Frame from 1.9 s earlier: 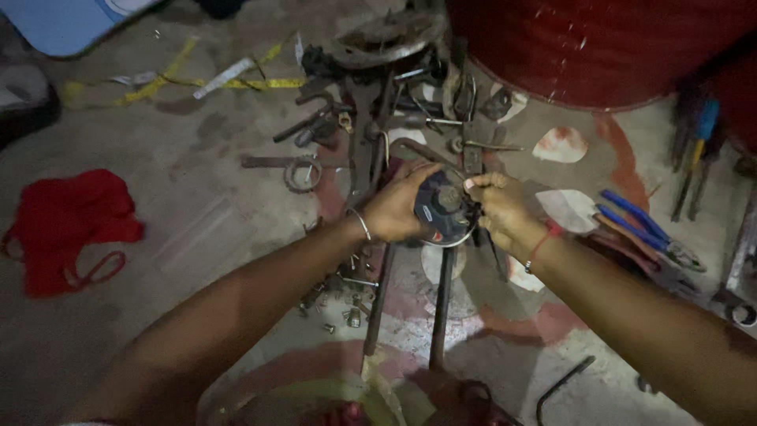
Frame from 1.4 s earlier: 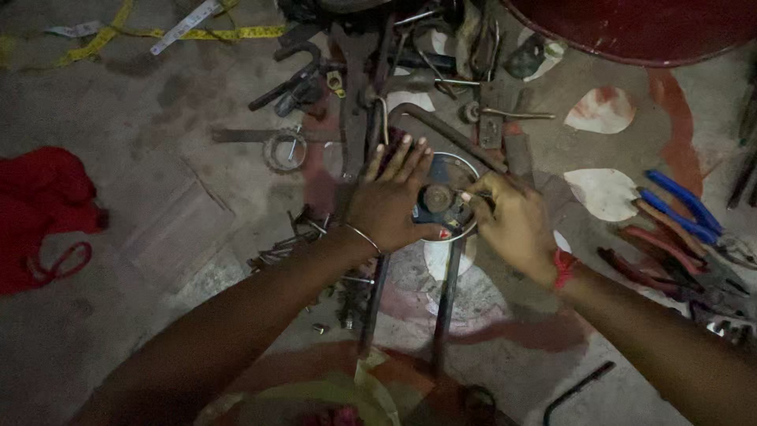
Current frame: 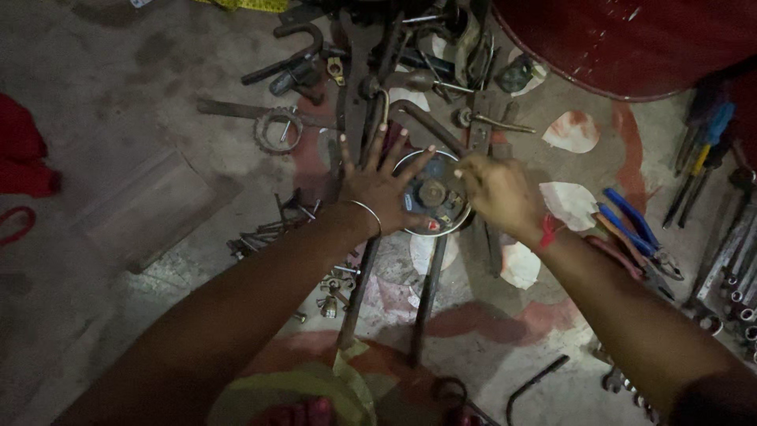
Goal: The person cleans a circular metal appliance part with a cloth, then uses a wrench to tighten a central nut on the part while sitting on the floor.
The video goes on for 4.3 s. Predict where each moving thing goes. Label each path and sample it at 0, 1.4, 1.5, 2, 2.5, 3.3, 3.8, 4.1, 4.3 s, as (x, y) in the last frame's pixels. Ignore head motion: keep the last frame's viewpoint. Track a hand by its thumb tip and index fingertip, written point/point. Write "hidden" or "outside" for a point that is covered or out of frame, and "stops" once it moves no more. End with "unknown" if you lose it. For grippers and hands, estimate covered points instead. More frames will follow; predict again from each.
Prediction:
right hand: (463, 183)/(457, 171) (457, 187)/(443, 170) (446, 185)/(435, 164) (459, 166)/(455, 159) (449, 176)/(447, 162) stops

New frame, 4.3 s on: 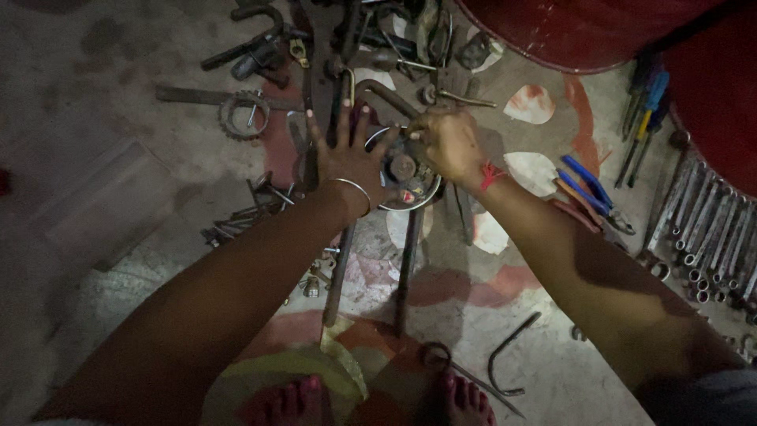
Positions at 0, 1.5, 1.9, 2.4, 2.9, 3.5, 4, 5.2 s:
right hand: (418, 143)/(410, 132) (425, 149)/(417, 134) (426, 149)/(416, 135) (426, 148)/(417, 136) (428, 153)/(416, 140) (423, 149)/(411, 138) (429, 153)/(421, 138) (420, 155)/(409, 139)

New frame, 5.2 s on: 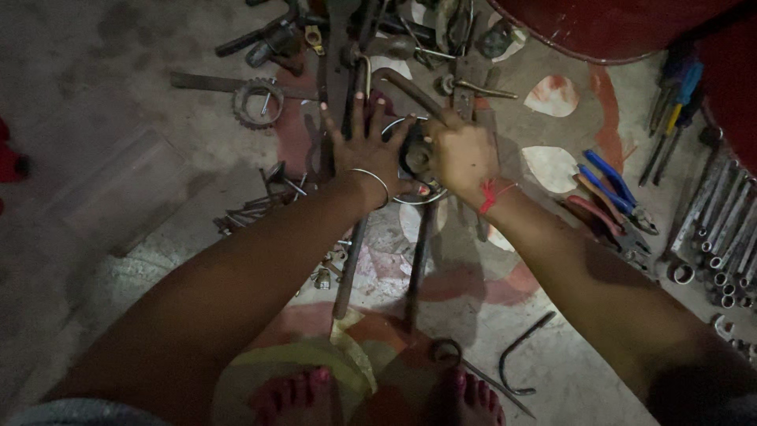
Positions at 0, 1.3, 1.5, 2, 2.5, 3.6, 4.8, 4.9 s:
left hand: (425, 193)/(410, 114) (423, 190)/(384, 118) stops
right hand: (437, 148)/(427, 132) (445, 135)/(442, 132) (441, 134)/(442, 133) (441, 140)/(432, 132) (436, 147)/(430, 132) (433, 155)/(428, 145) (439, 135)/(436, 125) (440, 143)/(434, 132)

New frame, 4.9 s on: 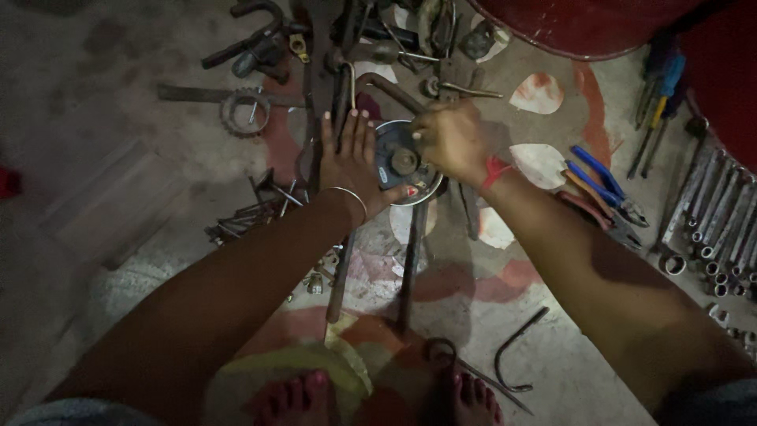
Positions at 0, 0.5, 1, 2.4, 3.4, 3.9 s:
right hand: (424, 143)/(418, 133) (426, 142)/(420, 132) (426, 143)/(419, 131) (425, 160)/(413, 145) (428, 149)/(416, 143) (427, 150)/(416, 142)

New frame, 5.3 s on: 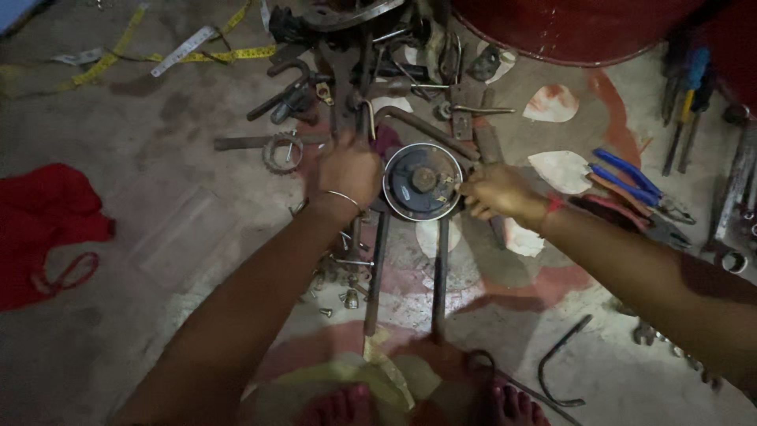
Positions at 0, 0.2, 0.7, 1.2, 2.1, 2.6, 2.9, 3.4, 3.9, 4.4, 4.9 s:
round black metal part with silver rim: (422, 181) (428, 177) (459, 175) (491, 184) (561, 212) (590, 190) (564, 229) (582, 269) (632, 233) (554, 215) (447, 221)
maroon cloth: (386, 142) (383, 148) (394, 157) (436, 191) (466, 216) (410, 180) (416, 143) (519, 194) (402, 233) (396, 269) (382, 252)
small piece of sandpaper: hidden (373, 151) (406, 171) (433, 125) (414, 105) (400, 91) (498, 225) (483, 239) (377, 147) (455, 171) hidden
left hand: (374, 170)/(368, 165) (382, 155)/(375, 151) (422, 164)/(413, 174) (448, 119)/(444, 131) (457, 174)/(497, 160) (402, 94)/(424, 66) (512, 219)/(565, 147) (480, 253)/(504, 177) (360, 165)/(371, 138) (447, 189)/(444, 156) (407, 208)/(408, 181)
right hand: (463, 187)/(466, 194) (466, 185)/(459, 185) (471, 161)/(464, 156) (490, 152)/(468, 154) (522, 161)/(501, 128) (567, 160)/(546, 115) (538, 177)/(525, 143) (523, 197)/(509, 158) (558, 173)/(538, 130) (543, 169)/(526, 148) (461, 218)/(449, 221)

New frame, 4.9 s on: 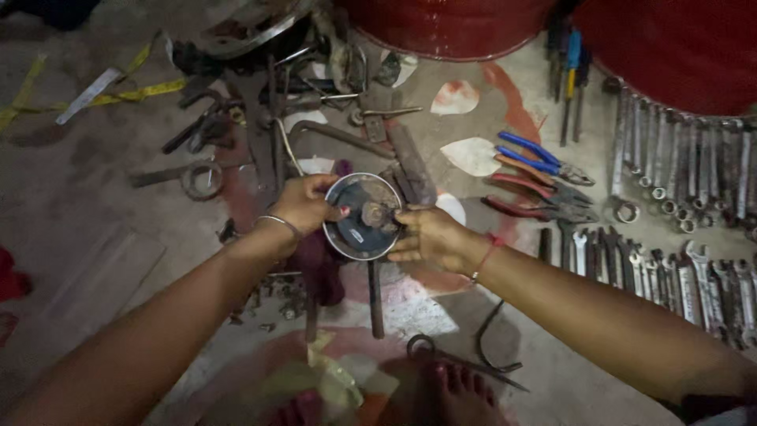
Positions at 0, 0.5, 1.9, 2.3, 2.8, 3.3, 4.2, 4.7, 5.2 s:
round black metal part with silver rim: (364, 217) (358, 218) (412, 192) (412, 192) (412, 192) (412, 192) (378, 203) (366, 206) (365, 206)
small silver wrench: hidden hidden hidden hidden hidden hidden (443, 179) (408, 213) (407, 209)
left hand: (348, 212)/(346, 186) (348, 228)/(351, 219) (441, 222)/(446, 219) (411, 209)/(421, 191) (379, 160)/(379, 153) (382, 151)/(382, 148) (360, 243)/(355, 188) (354, 251)/(352, 194) (354, 250)/(352, 195)
right hand: (399, 213)/(390, 218) (392, 210)/(389, 201) (487, 241)/(487, 237) (586, 265)/(585, 267) (600, 275)/(604, 280) (604, 272)/(613, 276) (462, 196)/(456, 193) (421, 215)/(418, 211) (422, 209)/(416, 209)

